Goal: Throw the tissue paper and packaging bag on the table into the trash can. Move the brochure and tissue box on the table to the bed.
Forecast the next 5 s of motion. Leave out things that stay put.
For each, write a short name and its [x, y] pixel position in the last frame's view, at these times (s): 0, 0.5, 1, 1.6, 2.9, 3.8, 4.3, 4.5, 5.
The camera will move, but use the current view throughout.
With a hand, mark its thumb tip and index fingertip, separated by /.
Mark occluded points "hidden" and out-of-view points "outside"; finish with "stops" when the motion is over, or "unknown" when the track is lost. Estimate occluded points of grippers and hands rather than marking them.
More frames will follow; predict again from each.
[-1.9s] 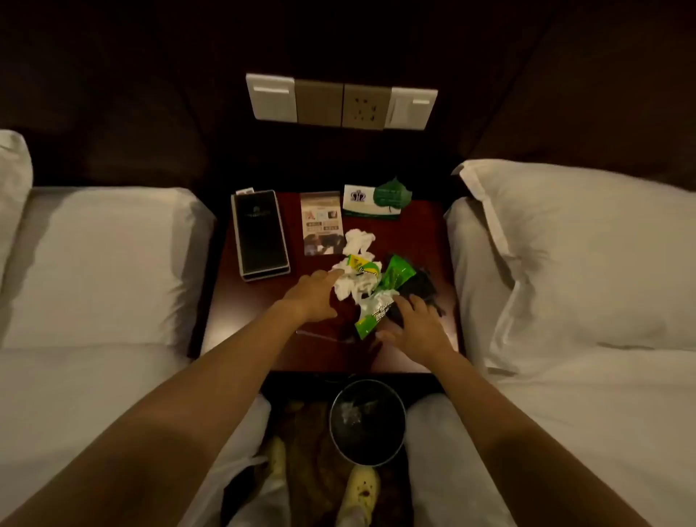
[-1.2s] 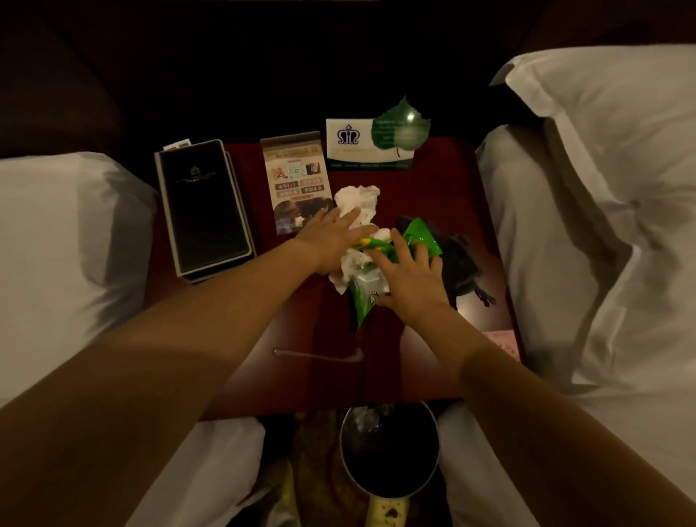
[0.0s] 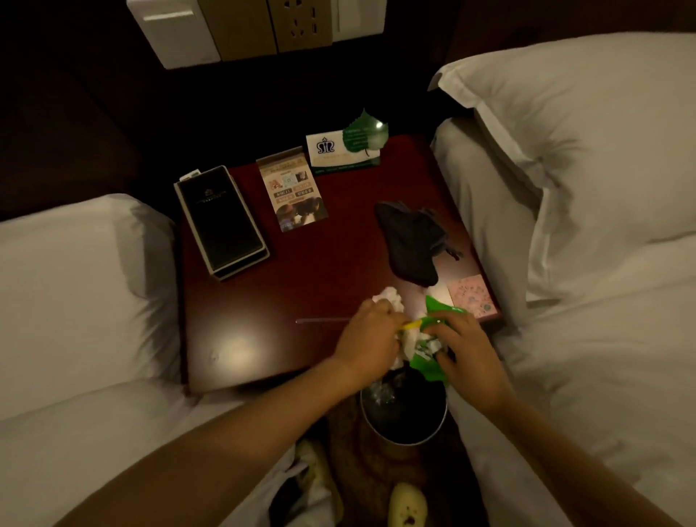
crumpled tissues and green packaging bag: [413, 335] [433, 416] [405, 404] [413, 400] hidden hidden hidden hidden hidden
brochure in clear acrylic stand: [293, 190] [293, 190] [293, 190] [293, 190] [296, 194] [290, 186] [222, 213] [160, 255] outside
white sign card with green leaf: [346, 146] [346, 146] [346, 146] [346, 146] [346, 146] [336, 148] [290, 163] [226, 194] [37, 395]
left hand: [395, 329]/[405, 315] [424, 424]/[420, 400] [394, 399]/[392, 379] [397, 384]/[399, 376] [288, 200]/[263, 177] [264, 172]/[257, 156] [188, 213]/[194, 202] [100, 285]/[111, 281] outside
right hand: [438, 352]/[422, 333] [447, 421]/[436, 406] [413, 407]/[403, 382] [423, 392]/[419, 381] [357, 179]/[384, 153] [353, 138]/[356, 136] [313, 145]/[309, 135] [249, 171]/[240, 159] [49, 357]/[23, 351]

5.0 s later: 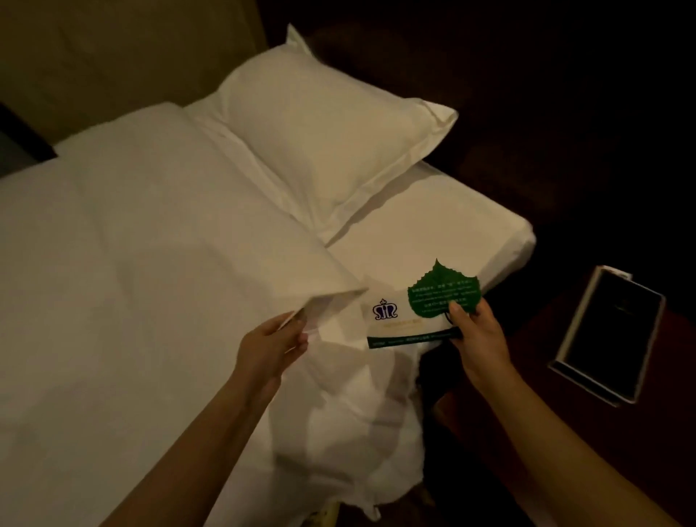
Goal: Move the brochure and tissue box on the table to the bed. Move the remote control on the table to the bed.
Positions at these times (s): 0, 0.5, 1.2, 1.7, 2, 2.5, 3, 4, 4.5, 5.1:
brochure in clear acrylic stand: [326, 304] [233, 306] [219, 307] stops
white sign card with green leaf: [420, 312] [310, 291] [310, 279] stops
black leather tissue box: [610, 334] [610, 334] [610, 334] [610, 334] [610, 334] [611, 334] [596, 333] [438, 265] [392, 250] [383, 260]
left hand: [302, 321]/[303, 316] [207, 292]/[207, 303] [244, 275]/[243, 261] [398, 291]/[395, 266] [505, 315]/[505, 286] [601, 343]/[593, 321] [586, 338]/[560, 316] [438, 265]/[419, 265] [388, 246]/[370, 248] [420, 248]/[410, 225]
right hand: [450, 303]/[450, 287] [333, 276]/[330, 268] [334, 271]/[357, 258] [455, 299]/[489, 286] [570, 335]/[607, 327] [652, 352]/[679, 359] [620, 337]/[631, 351] [457, 260]/[465, 263] [403, 241]/[411, 244] [444, 251]/[456, 243]

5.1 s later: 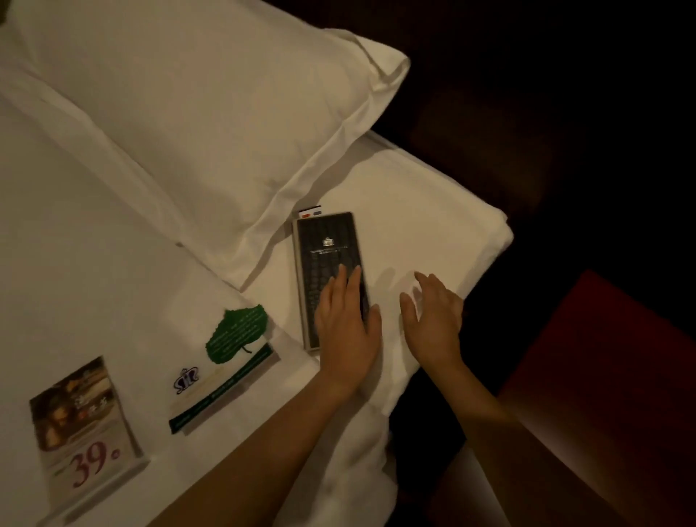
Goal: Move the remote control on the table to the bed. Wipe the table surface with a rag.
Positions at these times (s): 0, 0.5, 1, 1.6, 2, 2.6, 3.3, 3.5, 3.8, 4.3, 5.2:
dark gray rag: outside outside outside outside outside outside outside outside [678, 362] [611, 335] [686, 473]
left hand: [374, 301]/[354, 264] [562, 456]/[557, 405] outside/[682, 526] [657, 500]/[682, 465] [661, 503]/[681, 463] [654, 478]/[678, 440] [628, 460]/[642, 416] [601, 449]/[613, 403] [579, 445]/[586, 398] [549, 459]/[555, 413] [548, 518]/[540, 465]
right hand: [405, 293]/[419, 272] [607, 470]/[624, 440] outside outside outside outside outside outside [649, 359]/[674, 335] [591, 347]/[597, 317] [662, 488]/[671, 451]

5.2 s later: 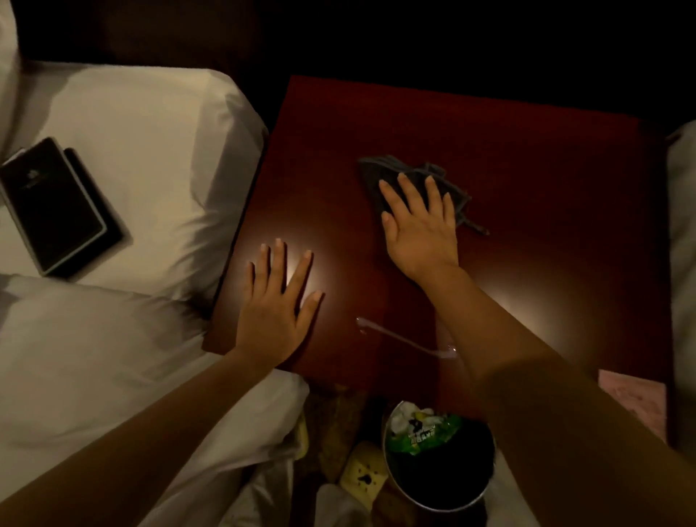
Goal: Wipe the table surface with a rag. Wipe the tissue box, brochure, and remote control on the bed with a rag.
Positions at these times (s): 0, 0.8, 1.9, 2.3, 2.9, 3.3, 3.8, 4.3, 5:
dark gray rag: [415, 193] [510, 270] [350, 301] [262, 285] [99, 294] outside outside outside outside
left hand: [317, 292]/[305, 256] [316, 290]/[302, 251] [284, 285]/[276, 242] [213, 293]/[221, 251] [83, 300]/[88, 257] outside outside outside outside
right hand: [385, 211]/[386, 179] [477, 287]/[486, 250] [313, 316]/[332, 280] [229, 308]/[245, 270] [96, 301]/[90, 267] outside outside outside outside

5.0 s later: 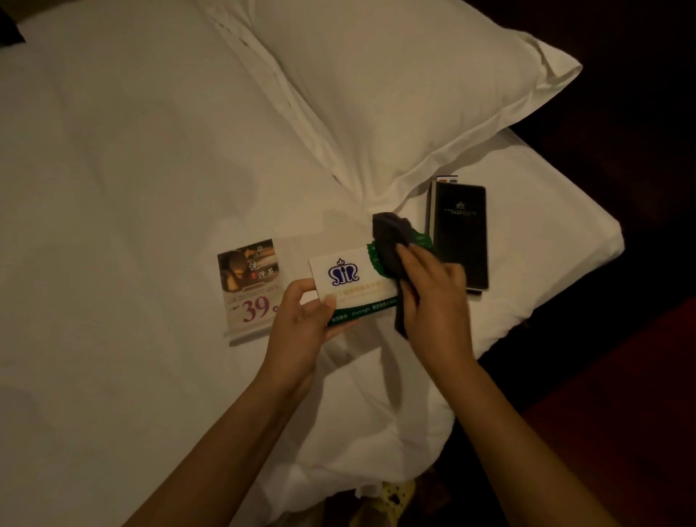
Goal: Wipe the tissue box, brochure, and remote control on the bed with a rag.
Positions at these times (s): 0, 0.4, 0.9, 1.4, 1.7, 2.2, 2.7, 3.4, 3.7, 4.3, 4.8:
brochure in clear acrylic stand: [251, 289] [251, 289] [251, 289] [251, 289] [251, 289] [264, 287] [262, 274] [277, 243] [287, 260] [275, 225] [262, 216]
white sign card with green leaf: [361, 279] [343, 275] [354, 261] [343, 247] [339, 238] [352, 247] stops
dark gray rag: [400, 255] [345, 252] [394, 246] [370, 252] [349, 277] [347, 266] [274, 264] [211, 235] [274, 205] [327, 270] [297, 279]
left hand: [334, 296]/[335, 284] [314, 291]/[314, 279] [323, 274]/[326, 264] [331, 276]/[331, 263] [320, 265]/[318, 253] [239, 268]/[240, 262] [231, 278]/[237, 274] [240, 269]/[250, 249] [247, 273]/[260, 251] [248, 249]/[253, 231] [243, 243]/[242, 226]
right hand: [402, 281]/[398, 244] [361, 282]/[351, 243] [407, 255]/[408, 229] [366, 252]/[385, 229] [346, 271]/[355, 247] [345, 263]/[353, 236] [277, 269]/[273, 239] [237, 264]/[212, 235] [293, 225]/[280, 199] [335, 259]/[342, 233] [306, 259]/[315, 235]

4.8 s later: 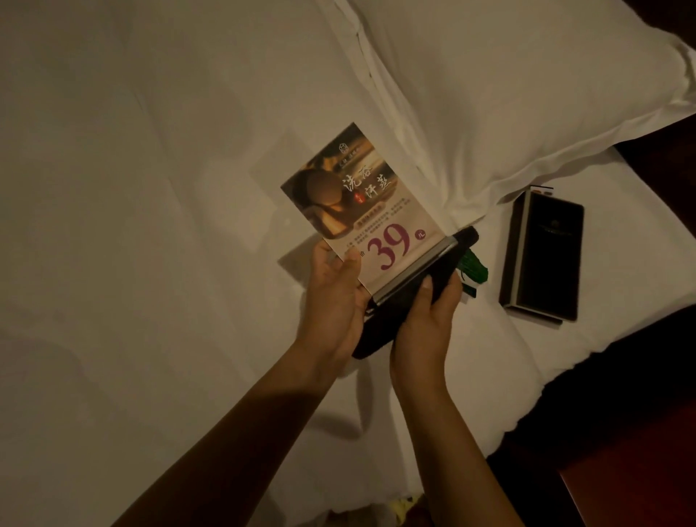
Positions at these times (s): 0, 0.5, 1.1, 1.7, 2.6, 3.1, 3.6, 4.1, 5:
brochure in clear acrylic stand: [368, 213] [327, 236] [311, 274] stops
black leather tissue box: [544, 254] [544, 254] [544, 254] [546, 256] [559, 264] [571, 256] [569, 260] [549, 253] [601, 252]
dark gray rag: [411, 296] [406, 327] [533, 315] [687, 283] [584, 263] [610, 195] [601, 178] [614, 243] outside
left hand: [357, 247]/[357, 227] [309, 252]/[314, 235] [386, 250]/[384, 220] [551, 257]/[522, 246] [567, 266]/[543, 262] [568, 234]/[569, 246] [575, 242]/[550, 247] [532, 237]/[541, 250] [604, 247]/[588, 246]
right hand: [425, 275]/[439, 250] [405, 312]/[410, 282] [535, 298]/[550, 268] [691, 282]/outside [590, 289]/[590, 253] [610, 222]/[605, 184] [618, 194]/[613, 162] [631, 233]/[624, 205] outside

